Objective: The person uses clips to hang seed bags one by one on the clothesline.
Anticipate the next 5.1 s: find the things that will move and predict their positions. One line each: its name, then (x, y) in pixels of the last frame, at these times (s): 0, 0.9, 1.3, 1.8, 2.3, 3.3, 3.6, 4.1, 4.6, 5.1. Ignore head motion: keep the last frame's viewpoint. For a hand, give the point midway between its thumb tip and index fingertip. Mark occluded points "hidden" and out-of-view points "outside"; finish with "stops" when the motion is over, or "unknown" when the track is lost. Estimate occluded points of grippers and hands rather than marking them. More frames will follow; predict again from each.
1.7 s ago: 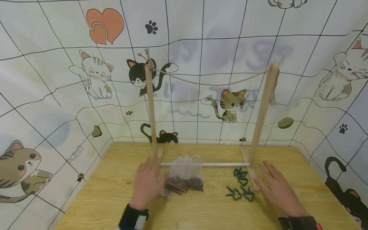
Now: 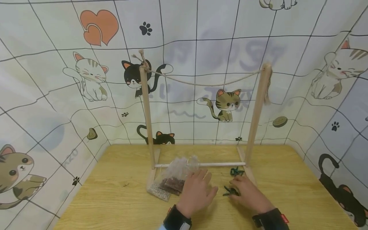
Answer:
green plastic clip: (232, 191) (232, 185) (228, 174) (219, 179) (217, 180) (222, 184) (225, 181) (231, 174) stops
mesh bag of black seeds: (193, 163) (193, 163) (193, 163) (193, 163) (193, 163) (193, 163) (193, 163) (193, 163) (195, 177) (195, 177)
left hand: (217, 180) (213, 176) (215, 175) (222, 181) (221, 183) (220, 183) (207, 170) (198, 159) (197, 161) (197, 163)
right hand: (231, 191) (231, 186) (230, 175) (223, 179) (223, 179) (229, 180) (234, 177) (241, 171) stops

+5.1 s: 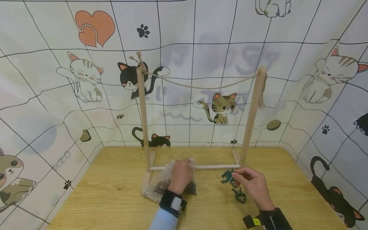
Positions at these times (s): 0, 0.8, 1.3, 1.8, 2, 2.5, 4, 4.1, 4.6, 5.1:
green plastic clip: (227, 177) (233, 171) (246, 145) (253, 117) (257, 104) (259, 78) (247, 84) (247, 84) (245, 85) (236, 90)
mesh bag of black seeds: (191, 180) (195, 178) (210, 162) (223, 139) (225, 131) (231, 116) (237, 109) (237, 110) (238, 112) (228, 113)
left hand: (193, 166) (198, 168) (215, 151) (226, 124) (230, 114) (236, 99) (245, 89) (244, 90) (243, 93) (230, 98)
right hand: (236, 174) (244, 169) (256, 145) unknown

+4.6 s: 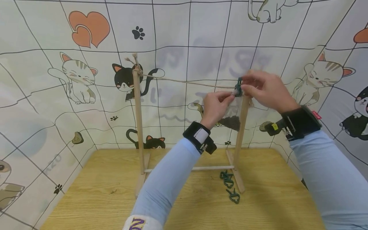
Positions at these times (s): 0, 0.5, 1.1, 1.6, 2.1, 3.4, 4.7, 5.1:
green plastic clip: (239, 88) (230, 92) stops
green plastic clip: (234, 197) (234, 197) (234, 197) (234, 197) (234, 197) (231, 193) (212, 173) (210, 173)
mesh bag of black seeds: (232, 113) (222, 115) stops
left hand: (236, 95) (224, 100) (207, 120) (203, 145) (197, 163) (214, 181) (215, 176) (215, 175)
right hand: (244, 84) (243, 96) (244, 132) (240, 155) (232, 169) (234, 196) (216, 176) (220, 174)

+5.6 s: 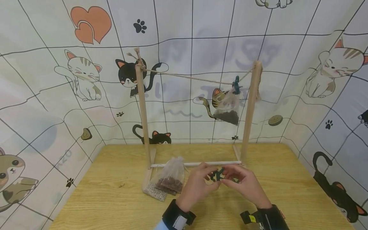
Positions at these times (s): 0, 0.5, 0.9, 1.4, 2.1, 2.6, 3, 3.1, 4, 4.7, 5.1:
green plastic clip: (217, 175) (220, 175) (222, 176) (223, 176) (224, 175) (230, 166) (236, 151) (237, 146) (236, 95) (227, 82) (224, 81)
mesh bag of brown seeds: (173, 176) (173, 176) (179, 181) (183, 178) (182, 181) (192, 175) (199, 159) (201, 156) (206, 125) (210, 111) (211, 108)
left hand: (223, 176) (197, 164) (186, 162) (186, 163) (189, 170) (196, 165) (202, 150) (205, 146) (212, 109) (214, 95) (215, 90)
right hand: (225, 174) (227, 172) (230, 173) (231, 173) (233, 172) (240, 165) (247, 149) (249, 145) (246, 93) (235, 75) (231, 74)

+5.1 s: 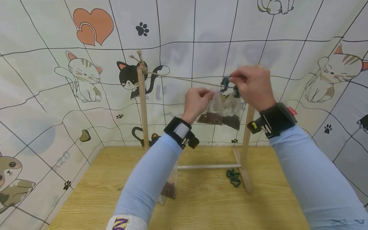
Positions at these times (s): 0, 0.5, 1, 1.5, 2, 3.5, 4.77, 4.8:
green plastic clip: (225, 84) (221, 86) (220, 85) (220, 93) stops
left hand: (216, 92) (218, 90) (217, 90) (215, 98) (204, 106) (191, 160) (210, 174) (210, 174)
right hand: (232, 77) (226, 79) (222, 83) (230, 79) (250, 104) (236, 164) (239, 189) (239, 189)

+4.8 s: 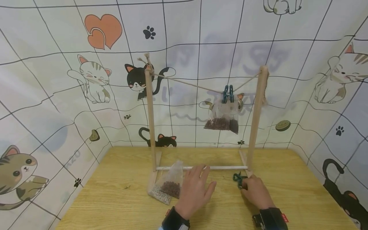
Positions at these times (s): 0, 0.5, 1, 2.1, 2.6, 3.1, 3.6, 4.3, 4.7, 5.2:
green plastic clip: (240, 183) (242, 184) (232, 172) (213, 171) (215, 178) (218, 180) (218, 182) (218, 184) (218, 182) (221, 163)
mesh bag of reddish-brown seeds: (173, 181) (173, 181) (173, 181) (173, 181) (173, 181) (173, 181) (177, 183) (176, 182) (174, 184) (180, 180)
left hand: (215, 174) (214, 173) (216, 174) (217, 174) (220, 179) (206, 173) (181, 164) (180, 163) (182, 168) (186, 167)
right hand: (245, 191) (247, 192) (237, 177) (221, 178) (222, 176) (224, 178) (224, 179) (226, 179) (225, 177) (232, 162)

